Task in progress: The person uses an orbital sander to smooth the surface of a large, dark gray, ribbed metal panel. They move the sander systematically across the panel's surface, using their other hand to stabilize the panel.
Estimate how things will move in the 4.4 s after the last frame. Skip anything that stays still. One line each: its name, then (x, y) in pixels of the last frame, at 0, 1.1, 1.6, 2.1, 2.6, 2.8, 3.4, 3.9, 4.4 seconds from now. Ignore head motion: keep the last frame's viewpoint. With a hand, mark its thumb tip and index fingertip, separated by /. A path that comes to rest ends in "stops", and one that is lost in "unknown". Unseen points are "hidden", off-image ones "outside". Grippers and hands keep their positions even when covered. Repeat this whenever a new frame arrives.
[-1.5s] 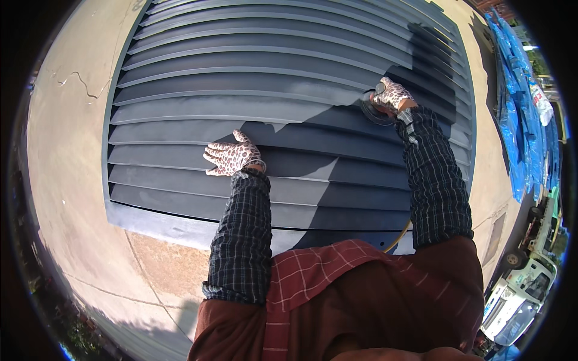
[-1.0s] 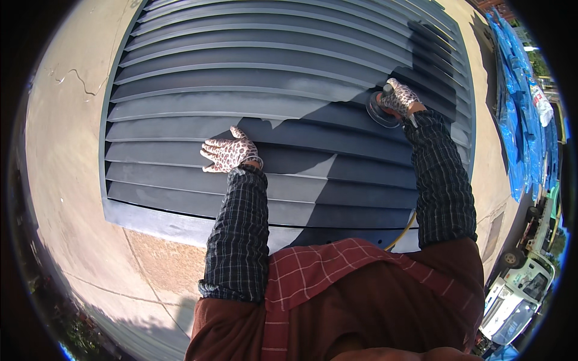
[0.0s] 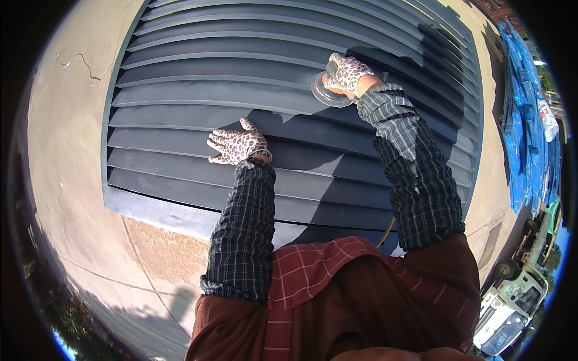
orange and black pneumatic orbital sander: (332, 85) (350, 88) (286, 75) (354, 88) (366, 92) (347, 86) (282, 72) (250, 72) (306, 76)
right hand: (329, 81)/(332, 62) (346, 82)/(352, 65) (279, 71)/(285, 50) (343, 82)/(350, 66) (358, 86)/(368, 70) (339, 78)/(350, 63) (271, 69)/(280, 46) (244, 71)/(251, 46) (299, 75)/(306, 51)

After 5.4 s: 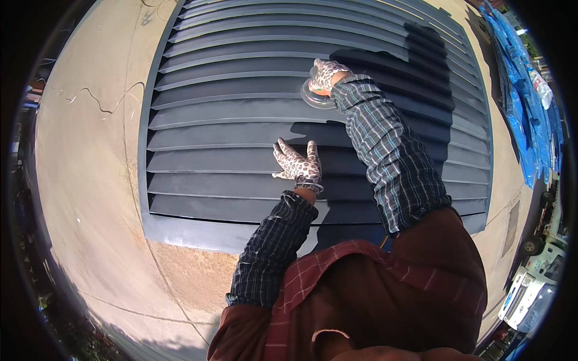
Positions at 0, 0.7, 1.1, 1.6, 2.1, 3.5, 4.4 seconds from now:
orange and black pneumatic orbital sander: (319, 90) (399, 110) (342, 96) (404, 110) (427, 118) (389, 105) (301, 91)
left hand: (307, 142)/(271, 142) (219, 128)/(200, 129) (215, 126)/(197, 130) (212, 128)/(195, 129) (209, 130)/(193, 131) (210, 130)/(194, 131) (218, 128)/(200, 129)
right hand: (312, 87)/(317, 63) (392, 105)/(405, 89) (339, 90)/(343, 70) (400, 105)/(408, 91) (423, 111)/(433, 98) (385, 99)/(390, 84) (298, 89)/(300, 68)

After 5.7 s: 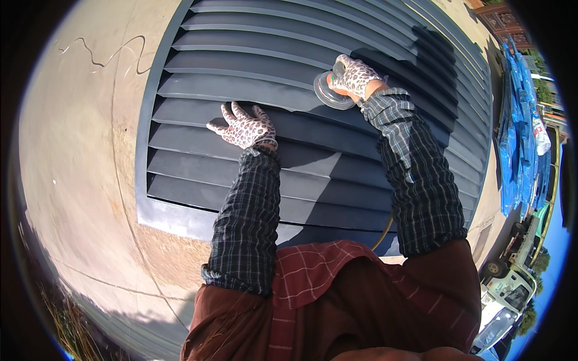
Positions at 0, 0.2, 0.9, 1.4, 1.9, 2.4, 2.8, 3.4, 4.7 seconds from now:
orange and black pneumatic orbital sander: (336, 87) (359, 93) (384, 104) (338, 88) (394, 109) (368, 97) (340, 89) (378, 99) (390, 105)
right hand: (333, 80)/(339, 64) (359, 91)/(364, 74) (379, 101)/(385, 86) (336, 84)/(341, 64) (392, 107)/(398, 94) (363, 96)/(367, 76) (336, 84)/(340, 64) (373, 99)/(378, 82) (386, 101)/(393, 87)

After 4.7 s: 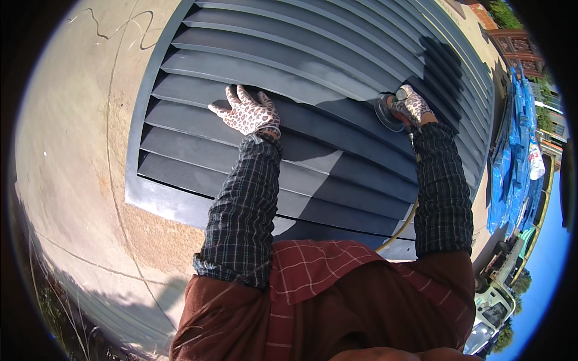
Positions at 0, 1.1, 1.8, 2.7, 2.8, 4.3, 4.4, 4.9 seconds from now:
orange and black pneumatic orbital sander: (394, 109) (366, 91) (359, 87) (369, 92) (368, 91) (339, 78) (315, 70) (427, 184)
right hand: (390, 105)/(398, 92) (362, 88)/(366, 73) (356, 86)/(361, 65) (363, 90)/(368, 70) (362, 90)/(368, 70) (335, 79)/(341, 57) (310, 72)/(318, 46) (421, 185)/(443, 180)

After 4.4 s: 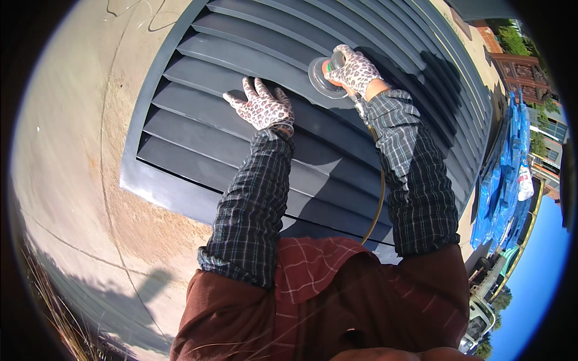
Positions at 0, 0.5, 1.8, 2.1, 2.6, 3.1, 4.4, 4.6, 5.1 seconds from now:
orange and black pneumatic orbital sander: (331, 74) (424, 194) (195, 261) (111, 239) (86, 211) (91, 194) (180, 237) (186, 211) (211, 201)
left hand: (275, 89)/(251, 79) (286, 101)/(263, 83) (197, 278)/(198, 263) (139, 265)/(142, 252) (113, 245)/(117, 236) (97, 230)/(95, 211) unknown
right hand: (326, 75)/(336, 51) (417, 195)/(438, 191) outside outside (97, 276)/(88, 249) (86, 211)/(108, 180) (181, 246)/(188, 241) (186, 222)/(194, 217) (211, 211)/(219, 208)

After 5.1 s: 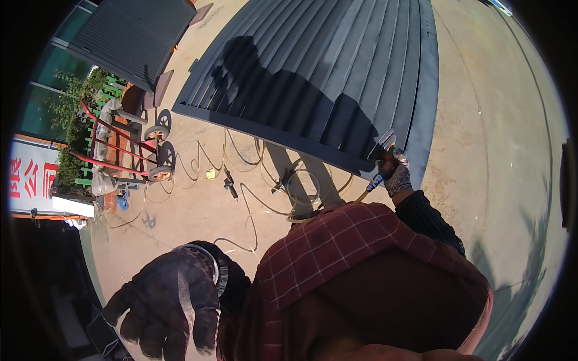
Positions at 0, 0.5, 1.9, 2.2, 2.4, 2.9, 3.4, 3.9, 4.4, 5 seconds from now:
orange and black pneumatic orbital sander: (387, 153) (404, 105) (344, 66) (341, 71) (337, 76) (328, 93) (346, 64) (338, 78) (332, 88) (339, 78)
left hand: (187, 332)/(125, 320) (250, 118)/(238, 112) unknown
right hand: (392, 151)/(392, 150) (404, 103)/(415, 97) (339, 63)/(339, 51) (335, 69)/(334, 57) (332, 76)/(331, 64) (328, 94)/(323, 83) (343, 64)/(340, 52) (335, 79)/(332, 67) (332, 91)/(327, 80) (337, 79)/(334, 67)

